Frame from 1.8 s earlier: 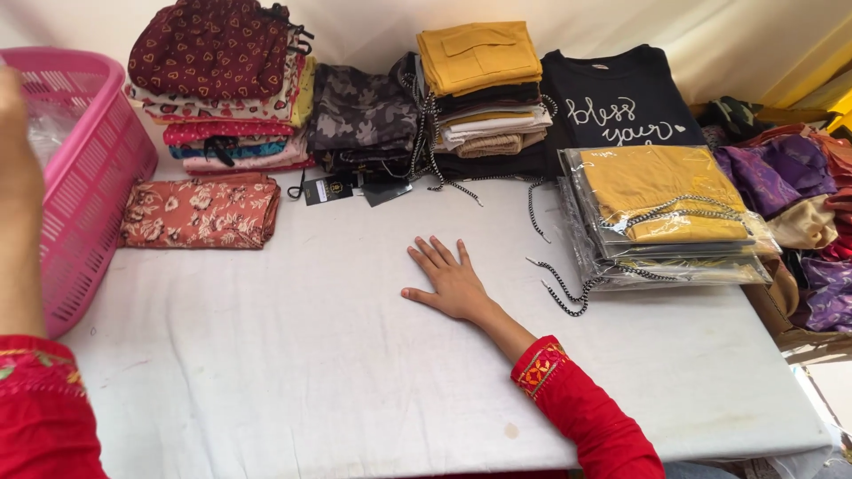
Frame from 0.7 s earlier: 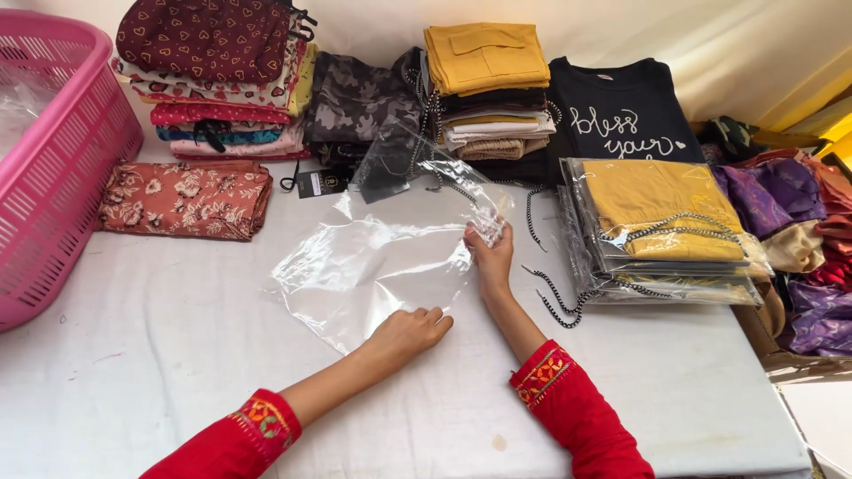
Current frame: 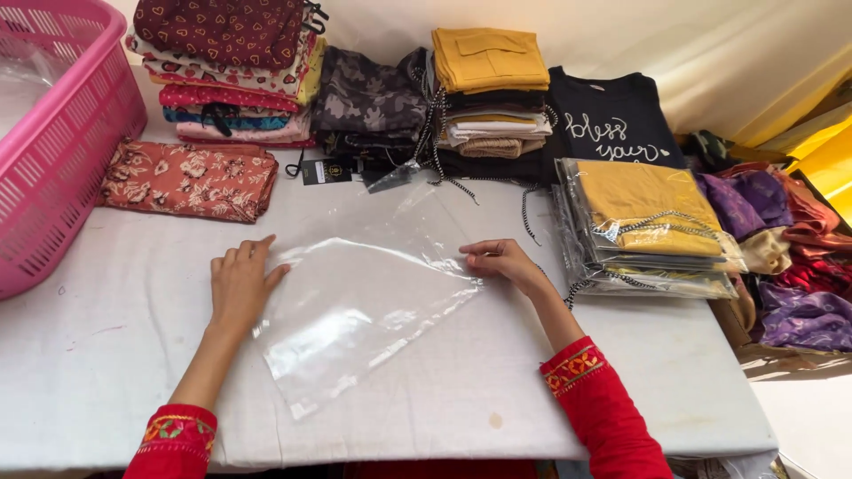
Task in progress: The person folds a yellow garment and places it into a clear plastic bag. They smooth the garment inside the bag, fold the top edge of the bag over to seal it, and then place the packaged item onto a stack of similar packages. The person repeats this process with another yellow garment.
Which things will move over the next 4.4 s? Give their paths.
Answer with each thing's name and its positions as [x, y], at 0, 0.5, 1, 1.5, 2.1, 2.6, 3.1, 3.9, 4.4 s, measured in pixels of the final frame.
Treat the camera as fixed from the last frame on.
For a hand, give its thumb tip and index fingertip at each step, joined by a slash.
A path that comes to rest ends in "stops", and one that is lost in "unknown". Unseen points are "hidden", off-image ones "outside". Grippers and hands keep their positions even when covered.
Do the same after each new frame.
clear plastic bag: [362, 290] [387, 207] [372, 246] [374, 291] [357, 281] [368, 300] stops
left hand: [286, 266]/[268, 234] [259, 275]/[264, 269] [345, 301]/[325, 239] [364, 373]/[382, 328] [439, 283]/[445, 268] [447, 289]/[449, 266] [454, 301]/[455, 276] stops
right hand: [473, 254]/[466, 243] [512, 207]/[511, 203] [482, 263]/[476, 256] [492, 249]/[474, 256] [452, 290]/[454, 244] [458, 279]/[454, 261] [482, 111]/[480, 59] [477, 99]/[479, 73] [464, 106]/[472, 72]

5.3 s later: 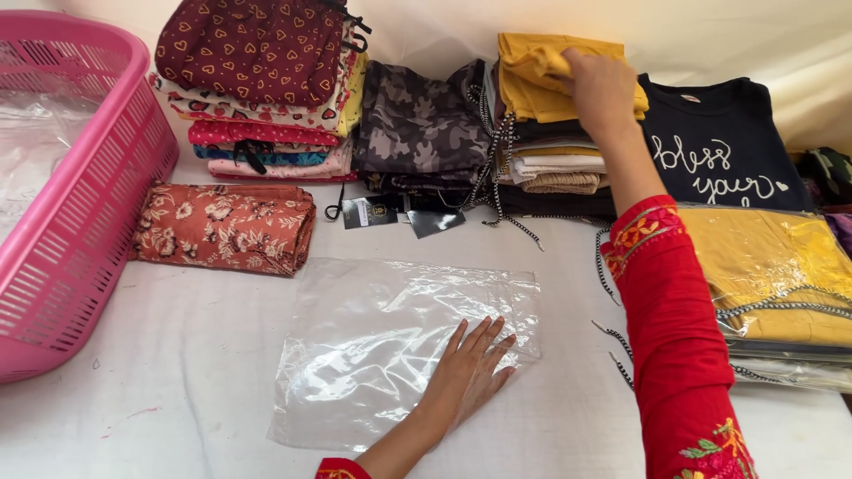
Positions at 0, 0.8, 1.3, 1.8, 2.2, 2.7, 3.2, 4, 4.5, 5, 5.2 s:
folded yellow garment: [567, 69] [662, 54] [477, 331] [500, 360] [494, 341] [496, 341] [502, 344] [517, 374] [502, 366] [498, 373] [497, 351]
left hand: [511, 369]/[513, 335] [507, 376]/[522, 340] [510, 409]/[542, 396] [505, 388]/[503, 345] [457, 328]/[447, 293] [460, 331]/[424, 283] [476, 351]/[443, 293] [488, 365]/[485, 350] [474, 349]/[451, 324] [458, 345]/[407, 296] [454, 325]/[414, 290]
right hand: [561, 79]/[565, 66] [704, 4]/[681, 8] [527, 278]/[510, 282] [524, 300]/[528, 262] [494, 301]/[497, 266] [483, 304]/[498, 262] [510, 306]/[510, 286] [550, 312]/[536, 301] [514, 320]/[504, 301] [464, 360]/[483, 326] [463, 370]/[485, 309]

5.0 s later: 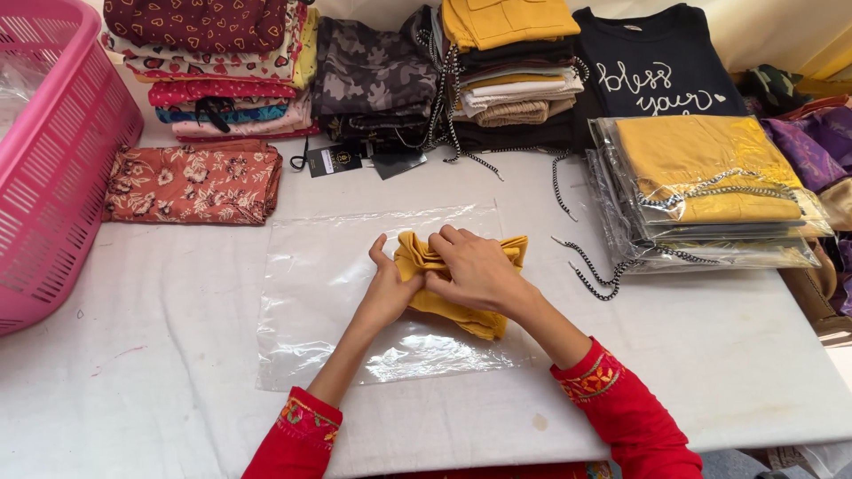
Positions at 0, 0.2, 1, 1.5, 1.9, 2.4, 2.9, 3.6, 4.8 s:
clear plastic bag: [386, 293] [386, 293] [379, 282] [378, 280] [381, 280] [392, 283] [393, 282] [388, 277] [442, 289]
folded yellow garment: [461, 282] [458, 264] [510, 253] [498, 266] [462, 272] [437, 282] [404, 271] [343, 268] [398, 248]
left hand: [427, 272]/[378, 236] [420, 249]/[383, 230] [438, 263]/[451, 240] [451, 273]/[461, 240] [475, 294]/[478, 255] [483, 297]/[478, 253] [496, 310]/[489, 256] [502, 323]/[496, 265] [504, 343]/[499, 287]
right hand: [431, 277]/[446, 247] [432, 289]/[448, 235] [504, 269]/[507, 233] [503, 267]/[493, 257] [436, 305]/[421, 259] [437, 316]/[414, 268] [420, 309]/[396, 268] [390, 292]/[372, 249] [457, 325]/[438, 275]

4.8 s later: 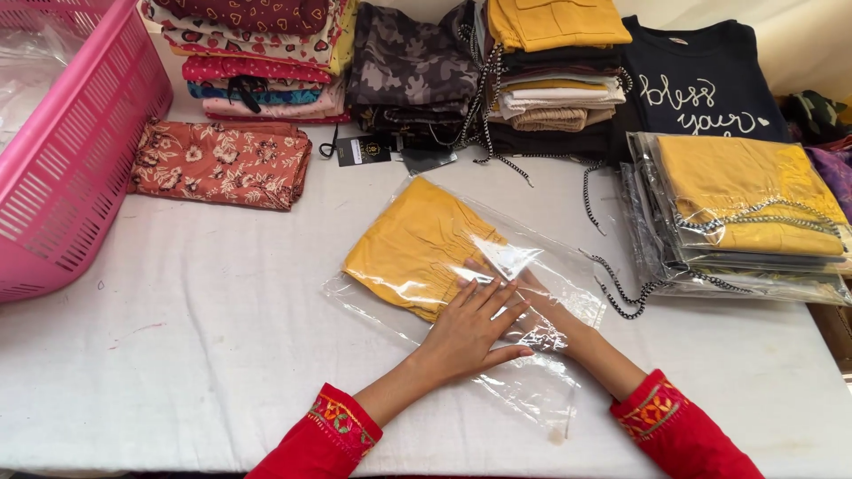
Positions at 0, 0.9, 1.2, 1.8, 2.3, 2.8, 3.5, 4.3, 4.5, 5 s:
clear plastic bag: [466, 295] [470, 297] [477, 298] [462, 291] [473, 301] [471, 307] [479, 269] [481, 243] [491, 189] [459, 243]
folded yellow garment: [423, 250] [429, 253] [429, 253] [425, 257] [433, 253] [445, 261] [456, 244] [483, 224] [493, 182] [463, 239]
left hand: [529, 357]/[525, 299] [527, 343]/[526, 287] [520, 356]/[519, 306] [526, 464]/[527, 392] [443, 377]/[425, 340] [444, 353]/[425, 334] [401, 315]/[383, 283] [377, 258]/[354, 238] [383, 222]/[365, 186] [384, 294]/[378, 259]
right hand: [478, 333]/[461, 281] [519, 320]/[510, 275] [607, 304]/[595, 287] [484, 277]/[475, 238] [498, 274]/[491, 241] [524, 235]/[530, 231] [554, 240]/[550, 242] [580, 218]/[584, 208] [593, 187]/[602, 179] [549, 285]/[547, 286]

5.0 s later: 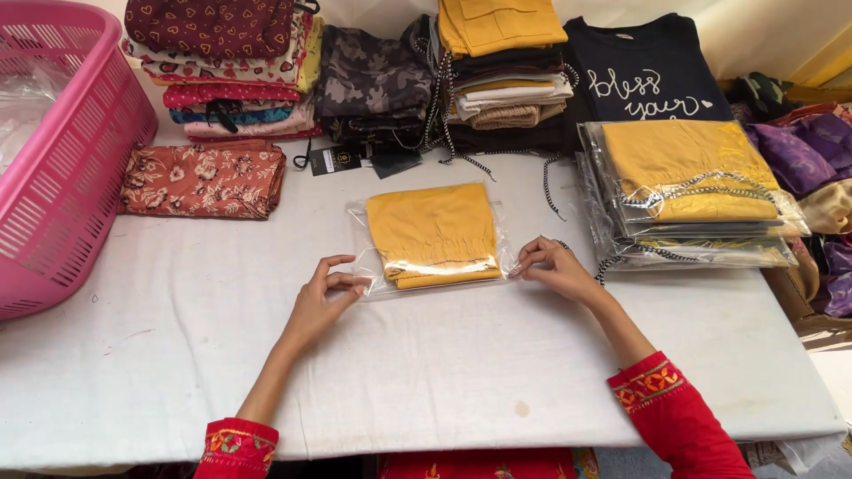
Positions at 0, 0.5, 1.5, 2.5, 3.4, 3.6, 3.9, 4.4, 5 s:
clear plastic bag: [430, 239] [439, 251] [445, 254] stops
folded yellow garment: [433, 236] [443, 246] [450, 250] stops
left hand: [360, 292]/[353, 259] [371, 288]/[345, 249] [380, 266]/[354, 222] [447, 296]/[425, 233] [441, 250]/[418, 210] [440, 250]/[418, 210] [441, 249]/[419, 212] [439, 251]/[420, 213] [440, 248]/[416, 207]
right hand: [520, 275]/[519, 276] [516, 283]/[523, 278] [510, 255]/[519, 225] [465, 238]/[470, 219] [446, 250]/[455, 211] stops

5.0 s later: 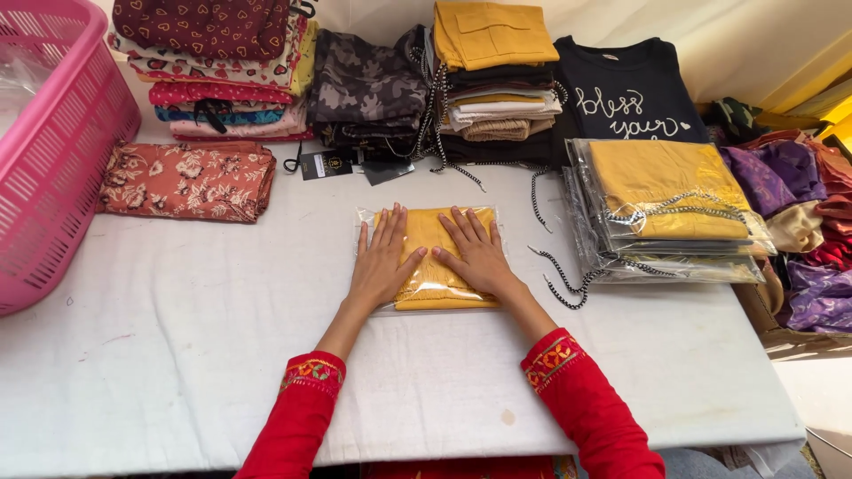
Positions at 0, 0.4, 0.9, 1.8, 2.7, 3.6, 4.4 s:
clear plastic bag: [430, 259] [430, 265] [430, 260] [667, 184] [646, 192] [638, 197] [637, 195]
folded yellow garment: [434, 258] [434, 260] [433, 256] [673, 179] [654, 189] stops
left hand: [425, 250]/[402, 209] [341, 257]/[310, 238] [350, 251]/[343, 240] [615, 194]/[591, 151] [666, 230]/[644, 174] [655, 201]/[621, 164] [637, 199]/[591, 156]
right hand: [436, 252]/[444, 213] [501, 251]/[521, 231] [496, 251]/[515, 231] [746, 178]/[753, 165] [666, 183]/[675, 152] [662, 185]/[669, 157] [661, 184]/[669, 155]

